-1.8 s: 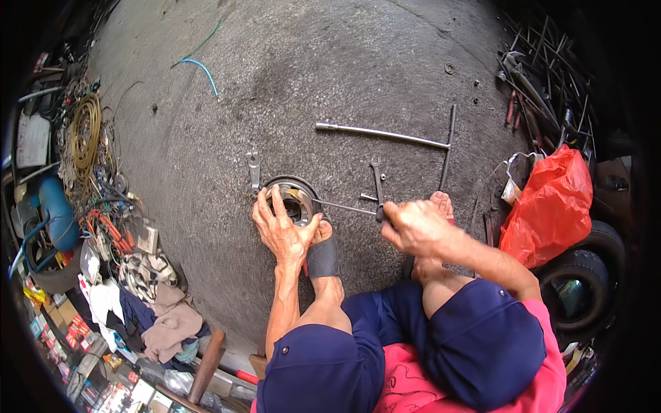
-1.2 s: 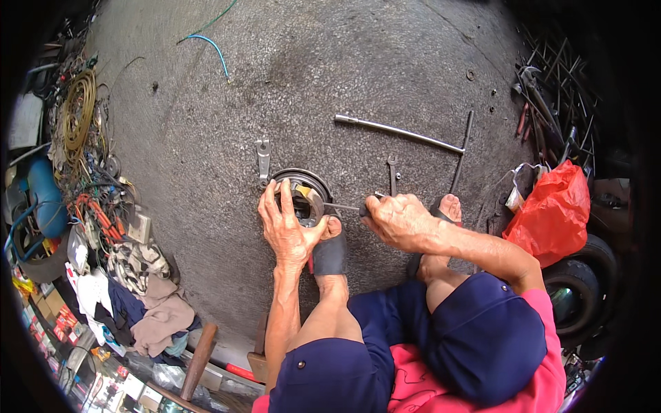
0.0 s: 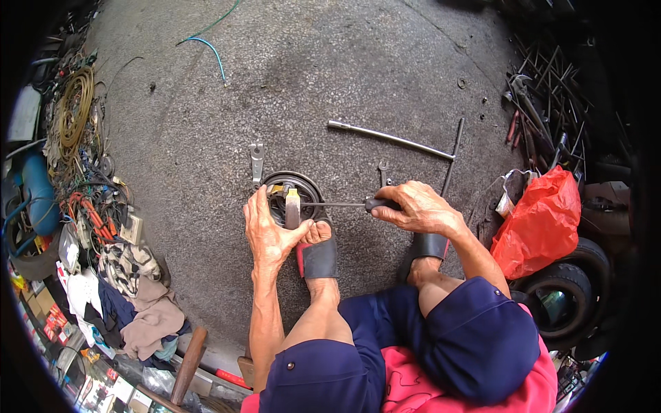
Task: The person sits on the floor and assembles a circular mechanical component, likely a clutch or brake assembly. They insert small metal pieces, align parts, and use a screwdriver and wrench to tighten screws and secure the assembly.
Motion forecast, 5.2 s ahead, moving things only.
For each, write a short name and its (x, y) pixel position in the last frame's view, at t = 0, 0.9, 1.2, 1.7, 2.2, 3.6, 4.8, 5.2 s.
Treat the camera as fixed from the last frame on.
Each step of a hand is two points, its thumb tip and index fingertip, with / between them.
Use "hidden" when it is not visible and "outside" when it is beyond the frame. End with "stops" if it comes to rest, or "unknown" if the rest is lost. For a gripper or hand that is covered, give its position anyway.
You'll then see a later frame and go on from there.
dark-handled flathead screwdriver: (349, 204) (347, 209) (348, 210) (389, 145) (381, 154) stops
pair of curved brake shoes: (290, 208) (280, 214) (283, 217) (284, 219) (269, 227) (354, 204) (376, 187) (377, 187)
round metal brake backing plate: (292, 199) (292, 199) (292, 199) (292, 199) (292, 199) (292, 199) (305, 199) (272, 195)
short metal brake cam shaft: hidden hidden hidden hidden hidden (288, 189) (296, 170) (271, 163)
left hand: (306, 222)/(263, 185) (292, 227)/(265, 194) (294, 226)/(275, 199) (291, 226)/(276, 202) (231, 208)/(284, 181) (349, 219)/(336, 193) (280, 215)/(290, 201) (259, 204)/(292, 186)
right hand: (375, 212)/(384, 202) (371, 217)/(387, 209) (372, 218)/(388, 209) (405, 169)/(412, 168) (404, 183)/(414, 178) (350, 235)/(344, 207) (374, 215)/(380, 199) (376, 212)/(383, 198)

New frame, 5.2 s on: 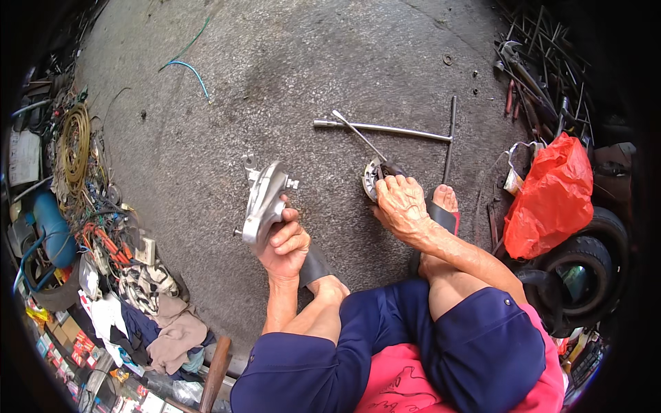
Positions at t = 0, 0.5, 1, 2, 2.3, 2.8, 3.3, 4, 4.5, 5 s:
pair of curved brake shoes: (374, 181) (374, 172) (374, 172) (374, 172) (374, 172) (374, 172) (374, 172) (385, 185) (386, 201) (386, 201)
round metal brake backing plate: (265, 204) (312, 222) (326, 208) (312, 204) (313, 206) (313, 198) (324, 212) (324, 212) (324, 212) (315, 205)
short metal brake cam shaft: (254, 176) (288, 200) (342, 191) (339, 168) (345, 168) (344, 172) (343, 170) (341, 167) (340, 164) (336, 156)
left hand: (254, 215)/(283, 193) (293, 245)/(298, 206) (325, 212)/(321, 209) (294, 200)/(297, 195) (294, 204)/(275, 204) (302, 176)/(289, 174) (346, 190)/(344, 167) (325, 162)/(336, 164) (280, 179)/(282, 174) (299, 202)/(289, 189)
right hand: (377, 206)/(382, 191) (344, 184)/(339, 190) (340, 192)/(361, 196) (349, 173)/(355, 170) (369, 171)/(376, 164) (356, 176)/(364, 175) (364, 192)/(368, 188) (379, 176)/(375, 176) (347, 166)/(355, 157) (343, 160)/(349, 156)

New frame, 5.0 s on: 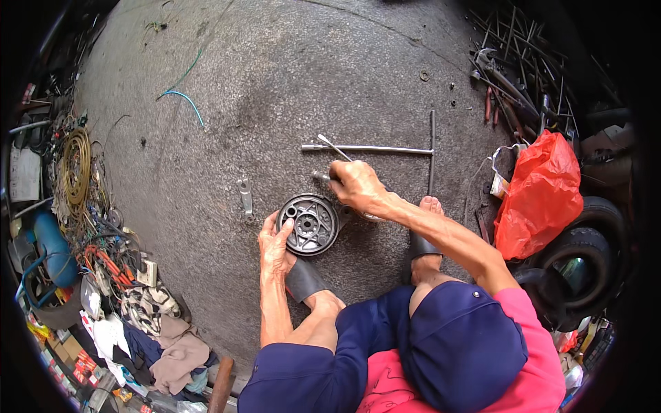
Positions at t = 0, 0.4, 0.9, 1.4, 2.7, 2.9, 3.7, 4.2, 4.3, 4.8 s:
pair of curved brake shoes: (370, 217) (370, 217) (370, 217) hidden (364, 200) (368, 198) (364, 194) (359, 243) (358, 268) (343, 253)
short metal brake cam shaft: (323, 177) (307, 205) (306, 209) (302, 207) (298, 211) stops
left hand: (292, 221)/(283, 210) (299, 222)/(287, 202) (296, 229)/(280, 203) (293, 232)/(276, 205) (296, 230)/(292, 202) (294, 228)/(289, 201) (279, 227)/(269, 217) (343, 265)/(319, 223) (350, 294)/(341, 246) (338, 266)/(328, 237)
right hand: (331, 180)/(336, 176) (325, 204)/(322, 203) (327, 210)/(320, 201) (325, 209)/(318, 199) (351, 182)/(355, 173) (370, 185)/(374, 178) (376, 222)/(373, 201) (380, 264)/(375, 245) (380, 281)/(375, 267) (352, 276)/(354, 267)

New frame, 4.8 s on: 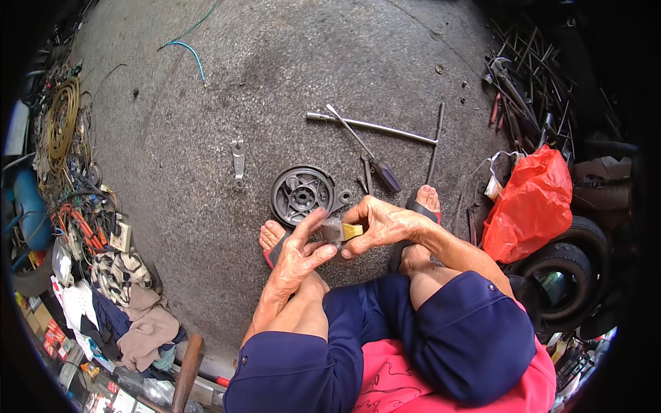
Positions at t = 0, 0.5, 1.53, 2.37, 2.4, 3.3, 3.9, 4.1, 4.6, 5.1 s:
pair of curved brake shoes: (339, 231) (315, 212) (284, 212) (293, 210) (293, 210) (318, 202) (323, 200) (323, 197) (321, 189) (328, 195)
round metal brake backing plate: (304, 195) (304, 195) (304, 195) (305, 197) (305, 197) (325, 210) stops
left hand: (332, 245)/(322, 214) (313, 232)/(292, 196) (280, 223)/(269, 203) (277, 218)/(271, 198) (277, 217)/(272, 198) (311, 219)/(284, 187) (310, 209)/(302, 189) (314, 204)/(304, 185) (317, 199)/(309, 181) (315, 188)/(307, 174)
right hand: (347, 257)/(348, 248) (336, 254)/(327, 228) (297, 246)/(298, 228) (345, 200)/(347, 182) (345, 200)/(345, 179) (322, 227)/(344, 215) (319, 222)/(340, 210) (323, 215)/(340, 201) (323, 197)/(338, 174) (341, 180)/(347, 172)

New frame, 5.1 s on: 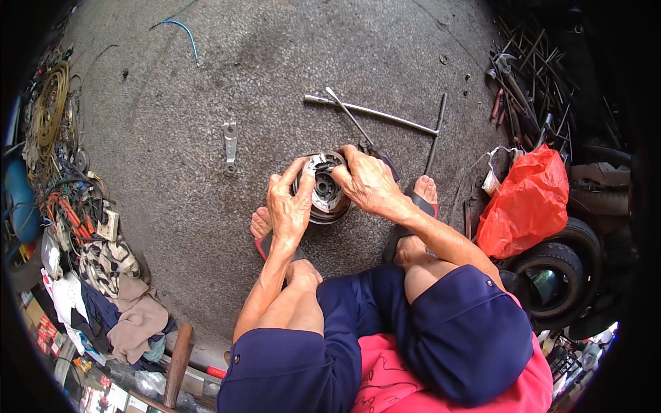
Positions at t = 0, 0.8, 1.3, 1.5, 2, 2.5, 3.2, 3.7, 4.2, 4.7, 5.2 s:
pair of curved brake shoes: (324, 182) (319, 182) (318, 181) (317, 179) (320, 181) (345, 179) (337, 180) (341, 179) (343, 178) (349, 175) (350, 176)
left hand: (311, 174)/(302, 159) (311, 175)/(304, 162) (315, 179)/(304, 159) (316, 176)/(307, 156) (324, 179)/(317, 163) (335, 166)/(331, 151) (336, 166)/(319, 158) (329, 161)/(324, 151) (329, 166)/(323, 155) (335, 161)/(328, 151) (342, 162)/(332, 150)
right hand: (339, 167)/(345, 158) (334, 185)/(337, 160) (332, 178)/(328, 151) (327, 168)/(328, 150) (328, 180)/(335, 159) (352, 159)/(352, 153) (344, 171)/(352, 159) (351, 162)/(355, 159) (352, 163)/(354, 155) (356, 166)/(359, 150) (363, 168)/(362, 154)

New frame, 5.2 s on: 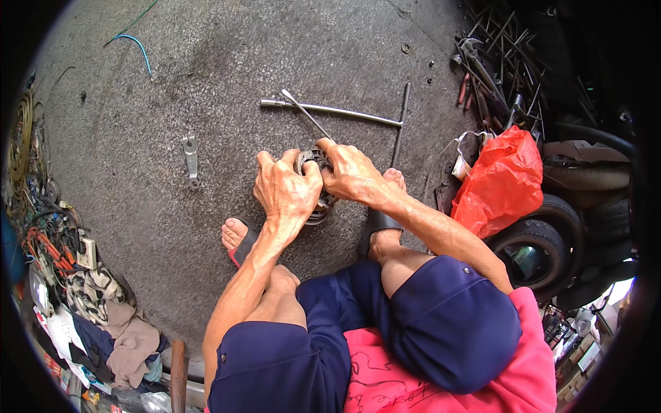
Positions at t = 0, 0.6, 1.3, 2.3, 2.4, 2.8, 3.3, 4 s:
pair of curved brake shoes: (315, 178) (298, 178) (271, 180) (267, 195) (259, 195) (251, 200) stops
round metal brake backing plate: (315, 196) (287, 177) (270, 179) stops
left hand: (305, 164)/(295, 153) (306, 157)/(318, 136) (285, 180)/(251, 158) (242, 197)/(239, 186) (238, 202)/(236, 192) (242, 203)/(236, 188) (240, 197)/(235, 186) (242, 197)/(238, 184)
right hand: (328, 168)/(326, 153) (301, 173)/(324, 142) (286, 193)/(315, 189) (269, 200)/(288, 187) (261, 210)/(281, 195) (267, 235)/(261, 213) (269, 237)/(258, 210) (269, 239)/(255, 209)

